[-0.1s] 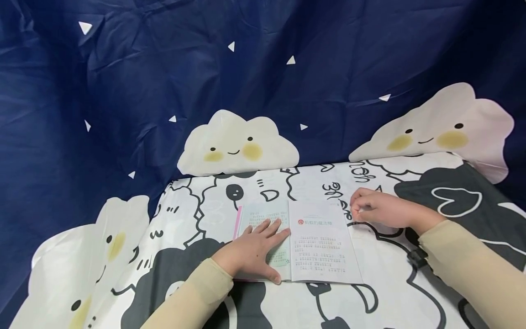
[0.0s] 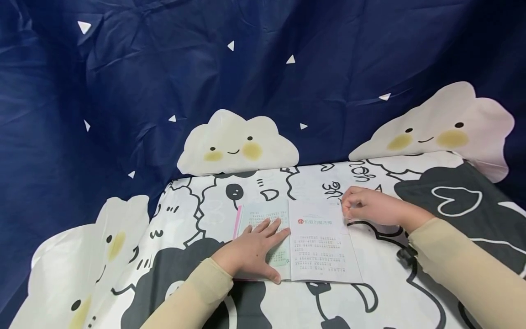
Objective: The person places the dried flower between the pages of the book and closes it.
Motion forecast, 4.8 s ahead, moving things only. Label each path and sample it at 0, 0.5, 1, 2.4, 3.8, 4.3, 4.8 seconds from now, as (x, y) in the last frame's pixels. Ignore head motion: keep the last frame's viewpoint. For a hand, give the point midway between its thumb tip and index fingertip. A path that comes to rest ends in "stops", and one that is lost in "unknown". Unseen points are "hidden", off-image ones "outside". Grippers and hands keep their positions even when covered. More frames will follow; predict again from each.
small dried flower: (352, 225) (322, 230) (318, 233) stops
right hand: (352, 215) (325, 221) (323, 224) (342, 207) (342, 198) (337, 201) (337, 201)

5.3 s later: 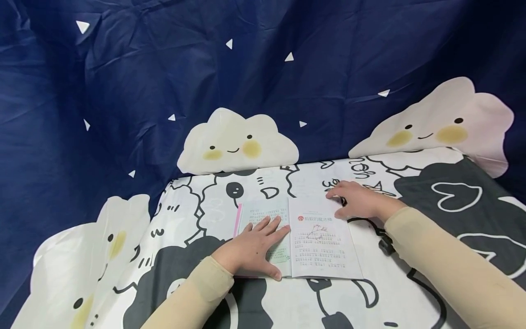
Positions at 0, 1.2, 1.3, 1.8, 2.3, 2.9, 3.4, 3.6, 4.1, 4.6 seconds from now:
right hand: (336, 206) (345, 260) (345, 258) (345, 259) (346, 259) (355, 263) (355, 267) (351, 272) (352, 266) (351, 259)

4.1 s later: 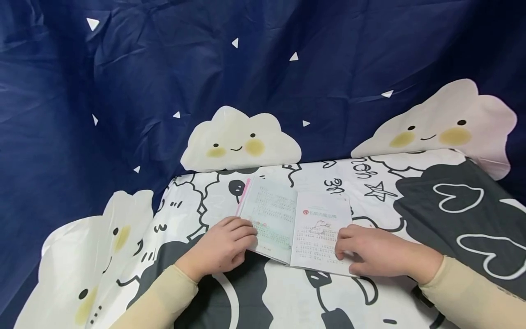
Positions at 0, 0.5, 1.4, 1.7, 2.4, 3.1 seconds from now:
pink children's book: (294, 230) (299, 228) (320, 227) (325, 230) stops
left hand: (255, 243) (266, 229) (317, 242) (314, 254) (316, 265) (311, 260)
right hand: (353, 263) (352, 257) (349, 235) (349, 228) (348, 216) (348, 225)

